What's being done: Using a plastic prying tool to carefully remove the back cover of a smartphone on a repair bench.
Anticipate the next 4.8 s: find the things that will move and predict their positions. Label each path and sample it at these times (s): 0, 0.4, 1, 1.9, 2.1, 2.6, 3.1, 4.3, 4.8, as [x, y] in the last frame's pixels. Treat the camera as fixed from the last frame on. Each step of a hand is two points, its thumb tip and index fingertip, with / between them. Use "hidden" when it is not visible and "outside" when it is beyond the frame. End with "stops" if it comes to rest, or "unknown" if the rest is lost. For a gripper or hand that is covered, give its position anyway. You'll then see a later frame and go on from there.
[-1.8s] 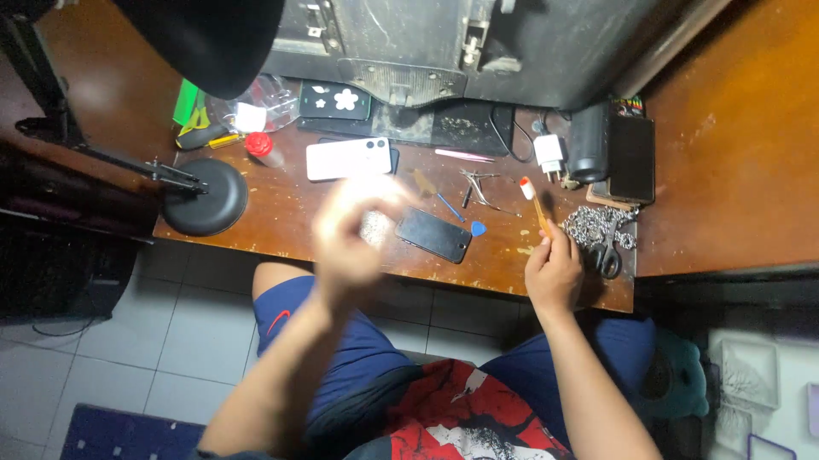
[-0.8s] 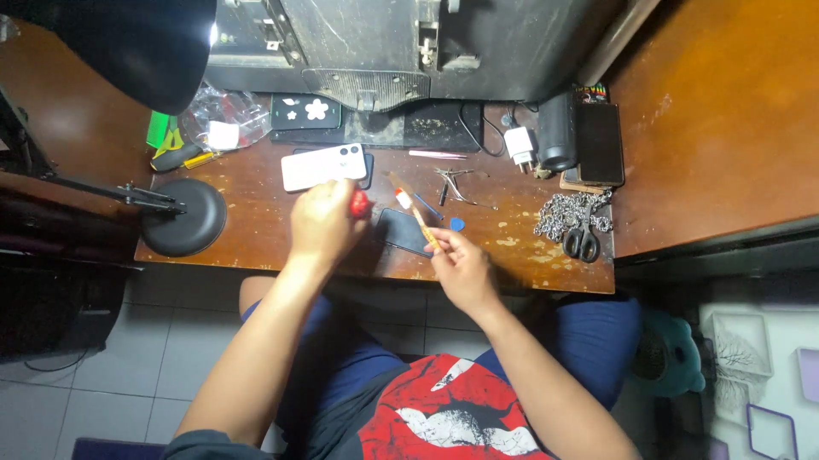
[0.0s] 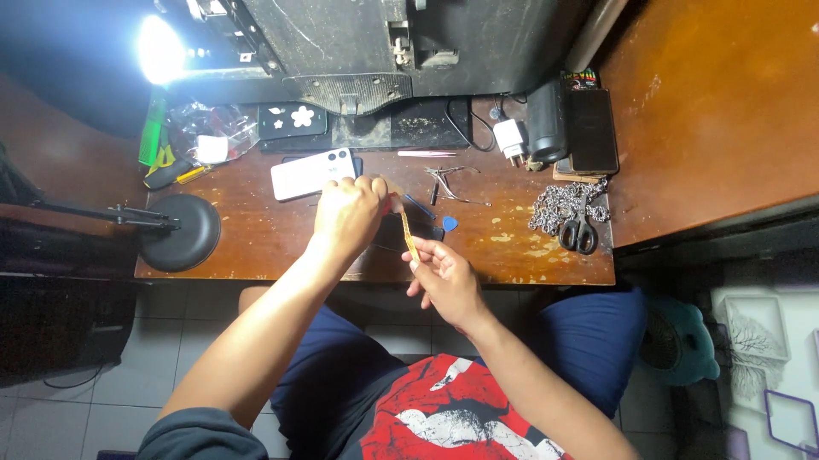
orange toothbrush: [407, 233] [405, 229] [417, 217] [472, 224] [472, 234] [482, 240] [491, 237] [466, 238] [469, 236]
small bottle with red cap: [385, 203] [382, 203] [340, 180] [226, 180] stops
blue plastic prying pick: [449, 222] [449, 222] [449, 222] [449, 222] [449, 222] [452, 217] [455, 211] [431, 220] [423, 217]
left hand: [376, 195]/[374, 195] [373, 196]/[372, 197] [362, 185]/[338, 173] [256, 179]/[207, 179] [398, 254]/[403, 213] [439, 235]/[438, 212] [455, 217]/[456, 202] [429, 224]/[425, 212] [418, 220]/[419, 203]
right hand: [414, 264]/[413, 239] [414, 260]/[412, 238] [433, 249]/[426, 232] [485, 254]/[482, 236] [485, 262]/[482, 244] [496, 268]/[491, 251] [503, 267]/[498, 248] [481, 256]/[479, 244] [483, 254]/[482, 242]

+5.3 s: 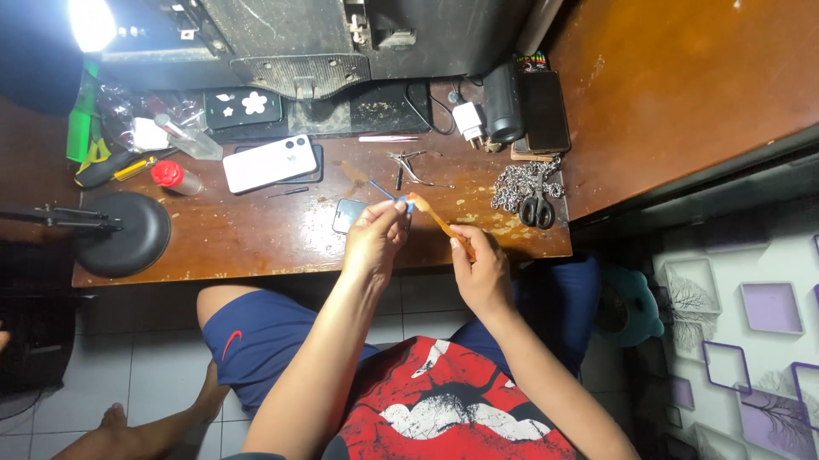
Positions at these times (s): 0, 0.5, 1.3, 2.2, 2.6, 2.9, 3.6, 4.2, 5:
orange toothbrush: [442, 224] [434, 227] [438, 223] [434, 222] [437, 218] [445, 210] [436, 218] [444, 206] [477, 204]
left hand: [405, 203]/[396, 203] [400, 203]/[393, 192] [405, 200]/[401, 197] [392, 202]/[385, 204] [388, 201]/[383, 204] [389, 203]/[382, 206] [391, 203]/[384, 204] [393, 212]/[389, 210] [410, 220]/[410, 222]
right hand: [456, 241]/[452, 228] [453, 245]/[450, 235] [454, 242]/[452, 234] [449, 235]/[448, 231] [456, 233]/[452, 228] [463, 227]/[459, 221] [454, 233]/[452, 228] [459, 226]/[455, 220] [416, 223]/[413, 219]

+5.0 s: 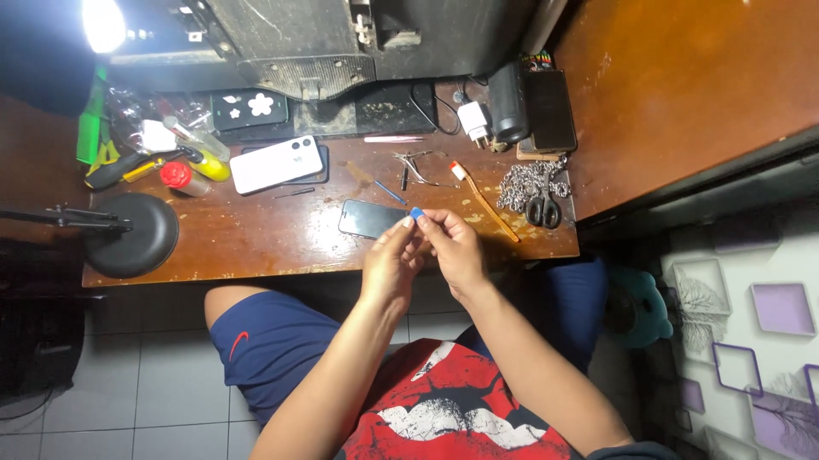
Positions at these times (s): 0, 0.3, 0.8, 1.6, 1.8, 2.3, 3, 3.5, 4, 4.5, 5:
blue plastic prying pick: [416, 213] [436, 211] [439, 223] [418, 218] [412, 221] [411, 223] [417, 223] [414, 208] [413, 193] [411, 196] [402, 195]
black smartphone: [376, 221] [382, 227] [380, 225] [383, 220] [383, 224] [382, 223] [389, 226] [393, 228] [398, 232] [408, 235] [410, 236]
left hand: [415, 218]/[415, 219] [394, 227]/[390, 210] [374, 246]/[376, 206] [390, 212]/[387, 202] [391, 216]/[386, 208] [388, 216]/[381, 209] [400, 220]/[387, 217] [411, 227]/[396, 220] [415, 229]/[401, 221] [420, 237]/[407, 228] [423, 239]/[409, 228]
right hand: [421, 221]/[418, 216] [441, 207]/[439, 207] [444, 215]/[438, 221] [421, 220]/[419, 209] [417, 222]/[414, 213] [415, 226]/[413, 217] [418, 226]/[417, 221] [417, 211]/[416, 206] [413, 196]/[411, 190] [415, 197]/[406, 191] [406, 196]/[398, 189]

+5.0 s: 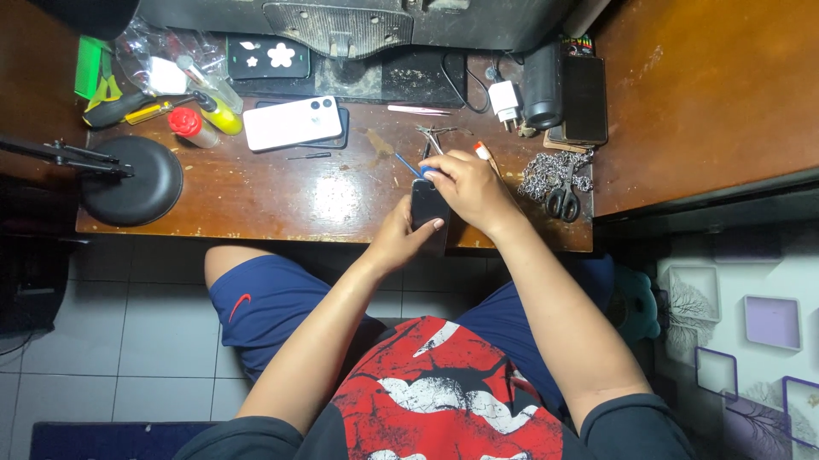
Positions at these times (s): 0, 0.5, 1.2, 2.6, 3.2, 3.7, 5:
blue plastic prying pick: [426, 171] [470, 166] [445, 188] [452, 187] [432, 200] [432, 192] [425, 179]
black smartphone: [430, 215] [436, 195] [393, 190] [399, 198] [394, 194] stops
left hand: [442, 219]/[427, 206] [427, 221]/[433, 173] [410, 186]/[412, 179] [414, 198]/[416, 187] [410, 187]/[403, 177] stops
right hand: [429, 172]/[422, 164] [463, 171]/[467, 153] [438, 188]/[440, 190] [445, 190]/[446, 195] [426, 204]/[431, 203] [427, 195]/[430, 198] [421, 178]/[420, 185]

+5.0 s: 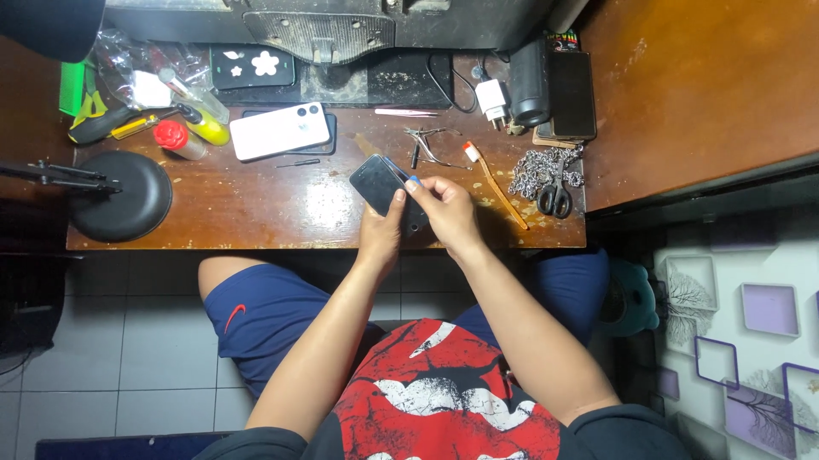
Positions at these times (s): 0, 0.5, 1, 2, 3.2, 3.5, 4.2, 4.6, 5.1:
blue plastic prying pick: [413, 181] [416, 194] [415, 202] [417, 202] [420, 189] [422, 180] [429, 210] stops
left hand: [403, 186]/[394, 182] [421, 205]/[394, 182] [421, 215]/[369, 170] [424, 209]/[365, 167] [436, 212]/[375, 168] [440, 213]/[378, 166] [406, 189]/[376, 170] [403, 186]/[372, 170] [404, 192]/[367, 175]
right hand: [409, 181]/[409, 188] [423, 193]/[418, 206] [422, 201]/[420, 214] [419, 204]/[417, 206] [421, 191]/[423, 197] [421, 184]/[421, 189] [430, 213]/[431, 203] stops

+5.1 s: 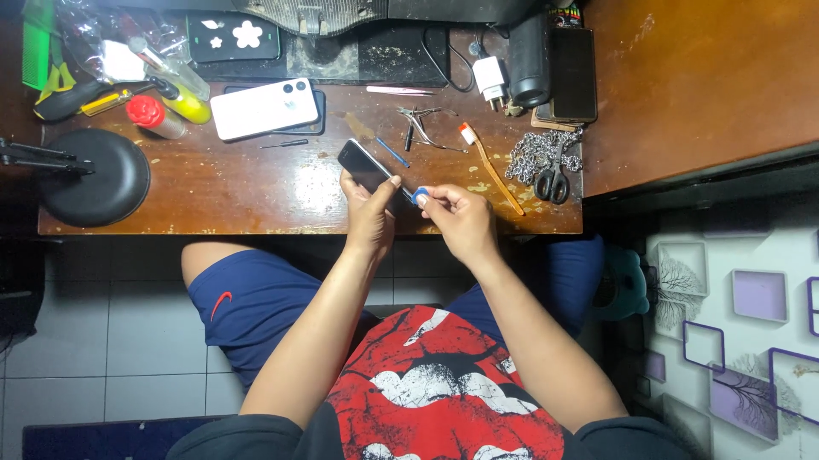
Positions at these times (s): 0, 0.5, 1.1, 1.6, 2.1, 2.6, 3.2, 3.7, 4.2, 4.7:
blue plastic prying pick: [420, 195] [422, 192] [425, 188] [425, 188] [425, 182] [423, 185] [427, 191] [421, 192] [445, 185] [432, 193]
black smartphone: [376, 176] [379, 173] [390, 174] [389, 179] [392, 177] [394, 184] [397, 188] [394, 186] [387, 179] [388, 181]
left hand: [398, 177]/[359, 159] [404, 172]/[372, 157] [413, 184]/[390, 163] [412, 190]/[387, 165] [426, 192]/[393, 173] [433, 194]/[388, 173] [433, 207]/[391, 175] [432, 203]/[390, 174] [409, 181]/[377, 173] [418, 186]/[384, 170]
right hand: [425, 201]/[422, 191] [424, 196]/[423, 191] [430, 192]/[431, 189] [430, 192]/[430, 187] [431, 184]/[428, 177] [431, 188]/[430, 183] [433, 195]/[430, 186] [429, 196]/[427, 192] [449, 188]/[451, 182] [440, 197]/[439, 199]

